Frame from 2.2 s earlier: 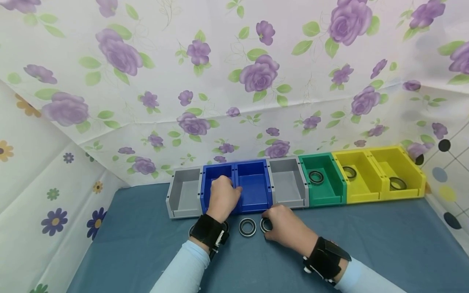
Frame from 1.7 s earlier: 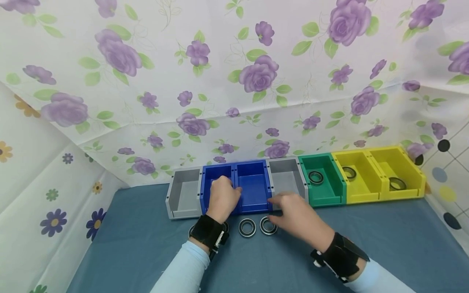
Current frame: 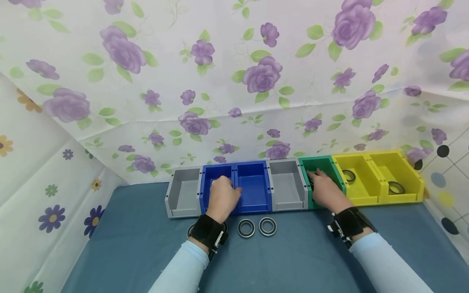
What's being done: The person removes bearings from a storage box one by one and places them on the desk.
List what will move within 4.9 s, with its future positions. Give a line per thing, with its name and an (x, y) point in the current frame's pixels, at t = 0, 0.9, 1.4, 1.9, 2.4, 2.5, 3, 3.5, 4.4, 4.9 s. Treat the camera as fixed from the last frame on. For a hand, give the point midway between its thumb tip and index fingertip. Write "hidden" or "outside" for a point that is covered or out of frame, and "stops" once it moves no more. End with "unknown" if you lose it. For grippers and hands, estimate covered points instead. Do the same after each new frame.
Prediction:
black and silver ring bearing: (315, 182) (315, 185) (314, 186) (317, 181) (319, 174) (319, 174) (313, 178) (302, 191) (294, 217) (292, 222)
right hand: (308, 177) (308, 181) (307, 185) (307, 178) (308, 172) (307, 171) (300, 176) (291, 188) (283, 215) (281, 220)

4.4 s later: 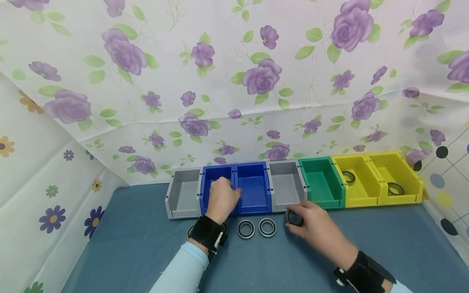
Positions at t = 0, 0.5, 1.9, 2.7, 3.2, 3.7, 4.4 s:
right hand: (283, 215) (281, 221) (281, 219) (330, 167) (343, 167) (340, 175) (341, 176)

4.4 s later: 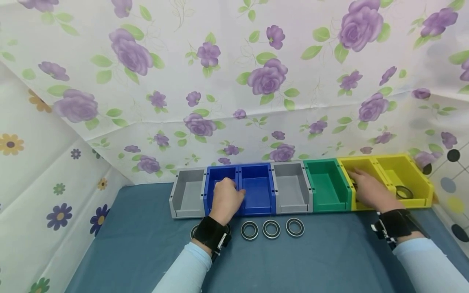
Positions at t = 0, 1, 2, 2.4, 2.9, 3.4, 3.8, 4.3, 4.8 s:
black and silver ring bearing: (356, 184) hidden (358, 188) (360, 182) (361, 177) (350, 179) (337, 188) (330, 205) (324, 217)
right hand: (347, 178) (346, 183) (347, 185) (348, 180) (348, 176) (335, 178) (324, 189) (315, 204) (310, 216)

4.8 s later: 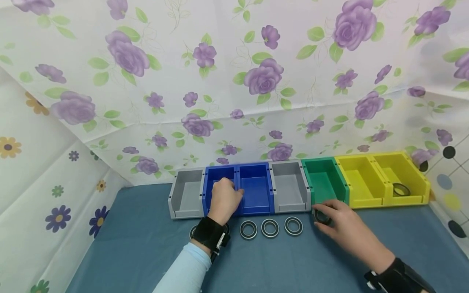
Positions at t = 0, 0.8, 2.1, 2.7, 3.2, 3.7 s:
black and silver ring bearing: (322, 216) (319, 224) stops
right hand: (308, 215) (306, 222) (306, 220) (335, 190) (381, 174) (387, 180)

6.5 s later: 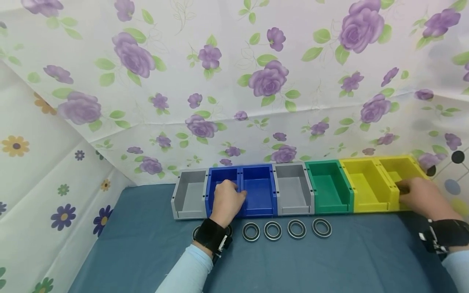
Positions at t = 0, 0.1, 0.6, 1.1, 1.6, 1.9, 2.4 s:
black and silver ring bearing: (404, 188) (404, 188) (406, 187) (409, 184) (407, 178) (395, 181) (366, 206)
right hand: (388, 192) (389, 191) (390, 189) (395, 184) (393, 177) (381, 182) (352, 205)

